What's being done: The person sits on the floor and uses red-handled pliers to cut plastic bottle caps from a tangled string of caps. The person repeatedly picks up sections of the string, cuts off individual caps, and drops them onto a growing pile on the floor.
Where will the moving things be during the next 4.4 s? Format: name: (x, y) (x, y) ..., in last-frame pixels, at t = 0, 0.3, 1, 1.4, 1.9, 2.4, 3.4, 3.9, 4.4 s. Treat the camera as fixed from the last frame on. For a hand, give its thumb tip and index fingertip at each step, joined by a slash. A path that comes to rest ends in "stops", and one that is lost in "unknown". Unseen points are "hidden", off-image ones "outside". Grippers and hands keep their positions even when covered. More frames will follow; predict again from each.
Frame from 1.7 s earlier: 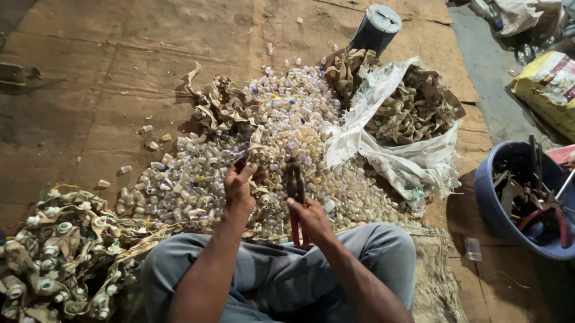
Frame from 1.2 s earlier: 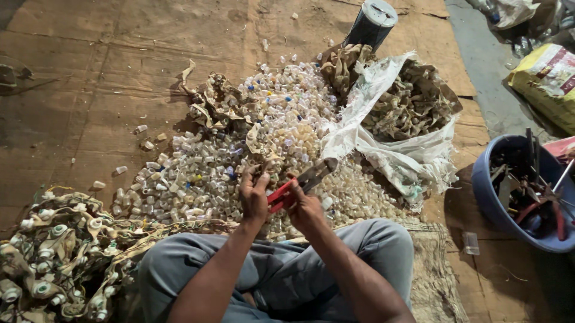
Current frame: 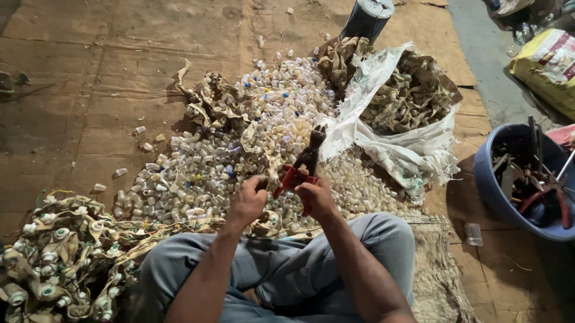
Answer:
red-handled pliers: (304, 169) (290, 175) (280, 191) (281, 190) (276, 190) (276, 188) (290, 194) (284, 188) (298, 179)
tangled beige string of caps: (264, 169) (265, 170) (255, 165) (256, 164) (255, 164) (256, 164) (249, 164) stops
left hand: (260, 193)/(268, 184) (265, 182)/(265, 187) (247, 166)/(252, 175) (258, 169)/(258, 176) (251, 169)/(254, 178) (250, 168)/(255, 177) (233, 162)/(239, 167) (241, 170)/(246, 172) (242, 167)/(244, 170)
right hand: (296, 187)/(290, 170) (290, 198)/(282, 178) (298, 209)/(285, 179) (295, 210)/(288, 178) (292, 208)/(283, 179) (285, 202)/(283, 181) (284, 191)/(282, 203) (277, 187)/(270, 193) (296, 195)/(292, 186)

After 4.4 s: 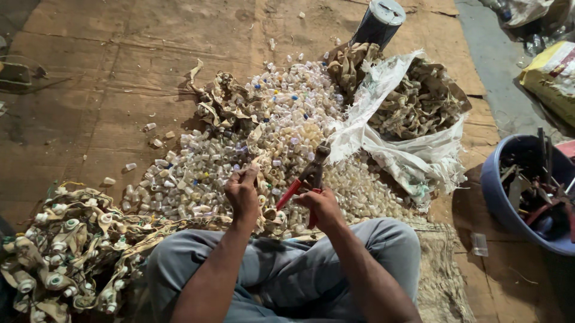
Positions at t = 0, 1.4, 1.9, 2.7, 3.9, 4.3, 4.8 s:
red-handled pliers: (307, 181) (287, 191) (293, 187) (296, 215) (295, 211) (294, 211) (305, 185)
tangled beige string of caps: (260, 165) (262, 166) (265, 166) (279, 173) (263, 164) (264, 167) (257, 162)
left hand: (253, 167)/(254, 170) (250, 166)/(251, 176) (267, 176)/(264, 165) (285, 184)/(282, 172) (270, 176)/(265, 164) (267, 173)/(261, 160) (263, 169)/(255, 157)
right hand: (305, 197)/(300, 188) (301, 209)/(299, 184) (306, 202)/(305, 180) (298, 179)/(290, 178) (300, 215)/(313, 200) (305, 211)/(312, 211) (301, 209)/(302, 205)

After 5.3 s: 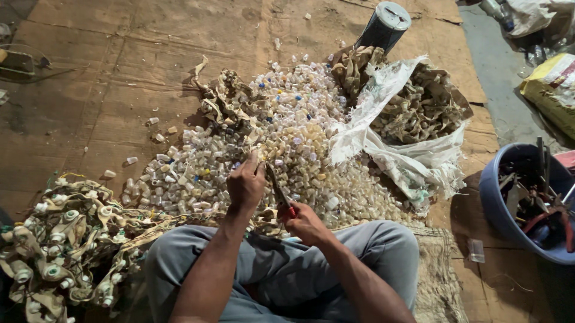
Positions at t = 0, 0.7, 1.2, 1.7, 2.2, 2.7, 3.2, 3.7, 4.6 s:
red-handled pliers: (281, 197) (284, 193) (285, 197) (289, 189) (312, 177) (294, 207) (294, 207) (294, 207) (294, 186)
tangled beige string of caps: (258, 156) (261, 159) (254, 156) (259, 163) (262, 166) (273, 166) (276, 174) (264, 166) (256, 165)
left hand: (263, 164)/(254, 149) (266, 171)/(262, 155) (256, 165)/(248, 154) (262, 173)/(254, 164) (262, 169)/(260, 171) (273, 176)/(269, 167) (288, 182)/(288, 180) (277, 177)/(275, 173) (260, 162)/(259, 163)
right hand: (286, 222)/(280, 217) (288, 210)/(292, 198) (280, 207)/(281, 211) (284, 189)/(281, 194) (304, 187)/(304, 185) (294, 185)/(303, 178) (294, 181)/(291, 182) (304, 174)/(297, 173) (295, 207)/(292, 202)

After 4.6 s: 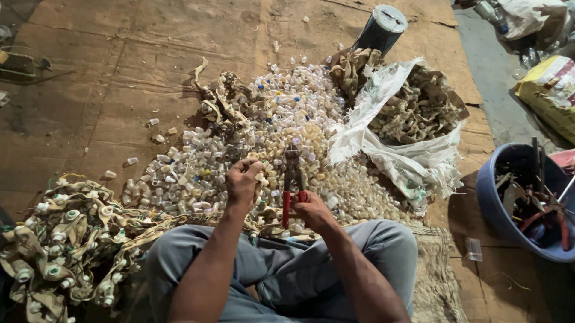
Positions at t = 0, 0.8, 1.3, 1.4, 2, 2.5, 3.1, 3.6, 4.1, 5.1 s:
red-handled pliers: (293, 185) (297, 181) (285, 194) (284, 194) (283, 193) (281, 192) (296, 190) (283, 182) (292, 196) (295, 214)
tangled beige string of caps: (255, 165) (255, 163) (254, 164) (254, 164) (254, 163) (250, 157) (226, 144) (248, 164) (254, 169) (277, 173)
left hand: (259, 162)/(259, 163) (257, 161)/(254, 162) (256, 162)/(256, 163) (256, 161)/(256, 162) (258, 164)/(258, 164) (256, 166)/(255, 163) (228, 148)/(227, 146) (256, 164)/(256, 163) (263, 175)/(259, 173) (286, 191)/(289, 175)
right hand: (295, 207)/(291, 202) (291, 204)/(289, 195) (284, 216)/(286, 207) (283, 216)/(284, 208) (285, 214)/(285, 207) (279, 207)/(281, 209) (293, 208)/(291, 212) (280, 199)/(278, 192) (293, 202)/(296, 204) (291, 183)/(290, 183)

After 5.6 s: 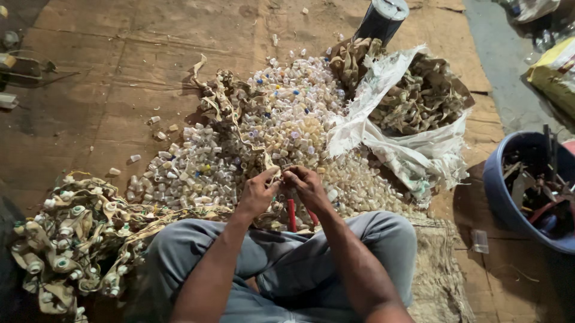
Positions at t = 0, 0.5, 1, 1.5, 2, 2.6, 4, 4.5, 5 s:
red-handled pliers: (293, 206) (294, 205) (294, 182) (289, 181) (283, 185) (282, 182) (301, 185) (314, 207) (314, 207)
tangled beige string of caps: (271, 170) (262, 162) (259, 159) (260, 156) (258, 155) (261, 156) (257, 160) (274, 171) (274, 172)
left hand: (280, 182)/(276, 165) (266, 170)/(257, 152) (263, 162)/(257, 152) (262, 161)/(257, 152) (260, 159)/(254, 149) (265, 163)/(260, 152) (259, 160)/(257, 153) (278, 181)/(278, 160) (278, 182)/(279, 170)
right hand: (288, 172)/(283, 173) (303, 200)/(310, 194) (297, 199)/(294, 189) (291, 202)/(288, 193) (286, 207)/(288, 197) (291, 200)/(292, 191) (305, 194)/(306, 195) (293, 172)/(284, 166) (285, 184)/(277, 176)

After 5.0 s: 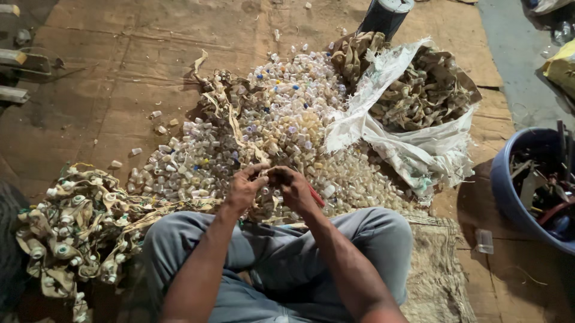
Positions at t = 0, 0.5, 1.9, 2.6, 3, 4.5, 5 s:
red-handled pliers: (314, 195) (314, 195) (269, 178) (261, 173) (261, 177) (265, 185) (263, 184)
tangled beige string of caps: (264, 167) (249, 169) (239, 165) (236, 165) (230, 163) (246, 156) (246, 154)
left hand: (269, 176)/(270, 164) (257, 171)/(256, 163) (242, 164)/(242, 159) (238, 165)/(236, 162) (233, 160)/(231, 157) (248, 167)/(251, 158) (246, 163)/(247, 149)
right hand: (275, 178)/(268, 170) (291, 174)/(296, 163) (270, 189)/(263, 193) (272, 181)/(271, 179) (267, 195)/(272, 185) (280, 203)/(288, 200) (271, 199)/(280, 206)

